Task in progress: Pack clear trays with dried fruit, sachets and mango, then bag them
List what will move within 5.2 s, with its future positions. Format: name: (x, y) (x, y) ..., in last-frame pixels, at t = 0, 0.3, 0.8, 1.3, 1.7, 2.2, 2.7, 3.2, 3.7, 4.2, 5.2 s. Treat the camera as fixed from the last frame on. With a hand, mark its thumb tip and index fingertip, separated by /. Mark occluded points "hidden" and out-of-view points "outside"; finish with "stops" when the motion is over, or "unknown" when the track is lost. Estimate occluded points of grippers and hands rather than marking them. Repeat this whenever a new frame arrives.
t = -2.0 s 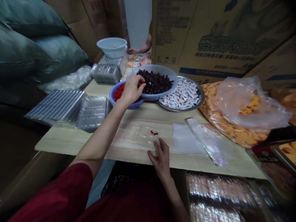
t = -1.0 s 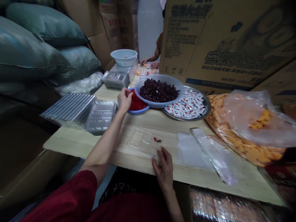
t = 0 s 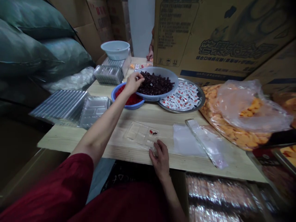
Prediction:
red dried fruit piece: hidden (153, 132) (148, 137) stops
dark dried fruit piece: (143, 79) (156, 133) (150, 136) stops
red dried fruit piece: hidden hidden hidden hidden hidden (125, 95) (123, 96) (141, 115) (146, 141) stops
left hand: (144, 80)/(144, 80) (154, 130)/(155, 131) (135, 105)/(136, 105) (131, 98)/(130, 95) (131, 95)/(133, 90) (127, 96)/(127, 95) (126, 96)/(125, 94) (140, 116)/(141, 113) (149, 143)/(151, 140) (147, 140)/(150, 139) (136, 136)/(138, 134)
right hand: (152, 150)/(154, 143) (154, 150)/(155, 143) (151, 151)/(153, 142) (151, 150)/(152, 143) (151, 150)/(153, 143) (151, 150)/(153, 143) (151, 151)/(152, 143) (151, 150)/(153, 142) (152, 150)/(153, 142) (157, 145)/(158, 138) (183, 97)/(185, 100)

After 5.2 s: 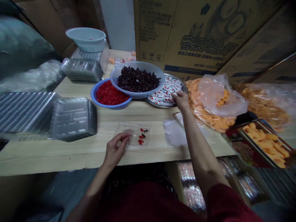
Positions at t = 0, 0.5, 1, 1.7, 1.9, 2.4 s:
white and red sachet: hidden (130, 120) (136, 128) stops
white and red sachet: (174, 94) (150, 123) (148, 136) (131, 138) (135, 138) (135, 138)
left hand: (128, 138)/(130, 136) (130, 121)/(130, 120) (137, 127)/(138, 123) (130, 135)/(132, 138) (136, 133)/(138, 136) (132, 139)/(134, 138)
right hand: (170, 93)/(172, 96) (149, 124)/(149, 121) (145, 136)/(146, 131) (141, 152)/(137, 147) (144, 150)/(138, 147) (148, 150)/(141, 146)

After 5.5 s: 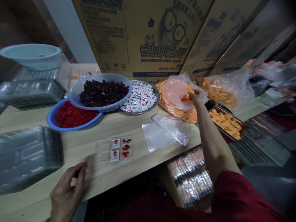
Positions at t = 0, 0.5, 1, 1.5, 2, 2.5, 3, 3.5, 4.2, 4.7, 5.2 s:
orange mango pieces: (189, 94) (157, 117) (106, 151) (111, 149) (107, 147) (102, 148) (102, 161) stops
left hand: (86, 169)/(87, 164) (104, 159)/(105, 155) (102, 153)/(100, 150) (100, 148)/(102, 143) (104, 151)/(105, 147) (97, 152)/(100, 150) (117, 158)/(119, 143) (38, 173)/(41, 168) (33, 174)/(35, 177) (40, 169)/(37, 174) (43, 149)/(42, 154)
right hand: (188, 91)/(190, 92) (157, 117)/(158, 114) (107, 156)/(107, 142) (114, 150)/(115, 144) (110, 146)/(113, 140) (115, 147)/(115, 142) (121, 139)/(114, 142) (122, 161)/(123, 141) (130, 166)/(124, 148) stops

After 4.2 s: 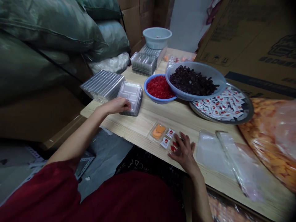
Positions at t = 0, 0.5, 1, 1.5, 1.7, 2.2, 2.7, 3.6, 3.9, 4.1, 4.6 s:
clear tray lid: (130, 96) (130, 96) (130, 96) (130, 96) (130, 96) (130, 96) (130, 95) (166, 114) (167, 132) (166, 134) (168, 137)
left hand: (131, 110)/(130, 111) (134, 110)/(131, 111) (138, 99)/(136, 101) (139, 98)/(135, 101) (139, 99)/(135, 101) (139, 99)/(136, 101) (137, 100)/(137, 101) (161, 129)/(159, 131) (151, 120)/(154, 116) (155, 125)/(155, 118) (157, 126)/(158, 122)
right hand: (171, 152)/(176, 135) (171, 152)/(175, 135) (171, 152)/(175, 135) (171, 152)/(175, 135) (171, 152)/(175, 135) (171, 152)/(175, 136) (171, 152)/(175, 135) (172, 133)/(169, 127) (181, 142)/(183, 139) (180, 143)/(183, 138) (180, 146)/(186, 138)

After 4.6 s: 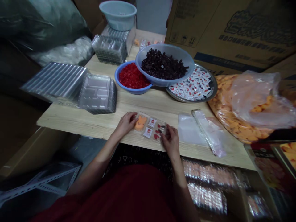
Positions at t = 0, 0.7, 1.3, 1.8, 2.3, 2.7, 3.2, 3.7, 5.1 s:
clear compartment tray: (150, 127) (153, 132) (153, 132) (149, 125) (162, 122) (167, 121) (174, 122) (177, 133) (198, 129)
clear tray lid: (150, 126) (153, 131) (152, 131) (147, 124) (159, 121) (163, 119) (170, 120) (174, 132) (193, 127)
red dried fruit piece: (158, 131) (160, 133) (162, 134) (158, 124) (170, 120) (175, 117) (181, 119) (184, 133) hidden
dark dried fruit piece: (160, 131) (163, 132) (165, 134) (160, 123) (173, 119) (177, 117) (183, 118) (186, 132) hidden
red dried fruit piece: (156, 136) (159, 138) (162, 140) (159, 129) (171, 125) (176, 122) (182, 124) (183, 137) (200, 135)
white and red sachet: (152, 123) (155, 126) (152, 126) (146, 119) (158, 116) (162, 114) (168, 115) (173, 129) (191, 125)
white and red sachet: (148, 132) (151, 137) (152, 139) (149, 131) (161, 127) (166, 125) (172, 127) (175, 139) (194, 134)
orange mango pieces: (141, 122) (141, 127) (139, 131) (136, 128) (148, 125) (153, 123) (159, 125) (162, 135) (181, 127)
clear plastic bag: (191, 129) (191, 129) (191, 129) (191, 129) (192, 127) (191, 128) (191, 128) (193, 128) (200, 129)
left hand: (138, 119)/(138, 115) (139, 127)/(137, 121) (144, 134)/(143, 130) (140, 131)/(140, 126) (153, 126)/(152, 122) (158, 124)/(157, 119) (165, 126)/(163, 121) (169, 139)/(166, 134) unknown
right hand: (162, 132)/(167, 123) (167, 133)/(172, 124) (166, 138)/(162, 136) (186, 132)/(183, 132) (187, 129)/(189, 135) (188, 134)/(187, 133) (187, 129)/(188, 133) (191, 127)/(190, 130) (180, 134)/(177, 133)

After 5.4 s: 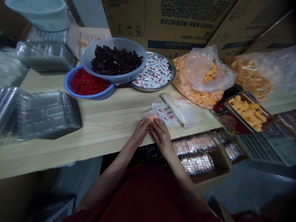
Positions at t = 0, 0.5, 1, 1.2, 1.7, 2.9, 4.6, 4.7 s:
clear compartment tray: (162, 115) (168, 116) (174, 123) (174, 121) (261, 161) hidden hidden hidden
clear tray lid: (162, 114) (168, 115) (174, 122) (174, 120) (261, 160) hidden hidden hidden
orange mango pieces: (153, 117) (162, 113) (176, 123) (174, 119) (271, 162) hidden hidden hidden
clear plastic bag: (161, 115) (166, 117) (174, 120) (173, 119) (265, 162) hidden hidden hidden
left hand: (152, 119)/(154, 122) (157, 123)/(155, 115) (168, 118)/(168, 108) (171, 117)/(172, 108) (156, 125)/(156, 117) (81, 132)/(79, 127) outside outside
right hand: (153, 131)/(151, 121) (170, 121)/(166, 119) (189, 116)/(185, 112) (181, 122)/(183, 111) (289, 170)/(292, 173) unknown

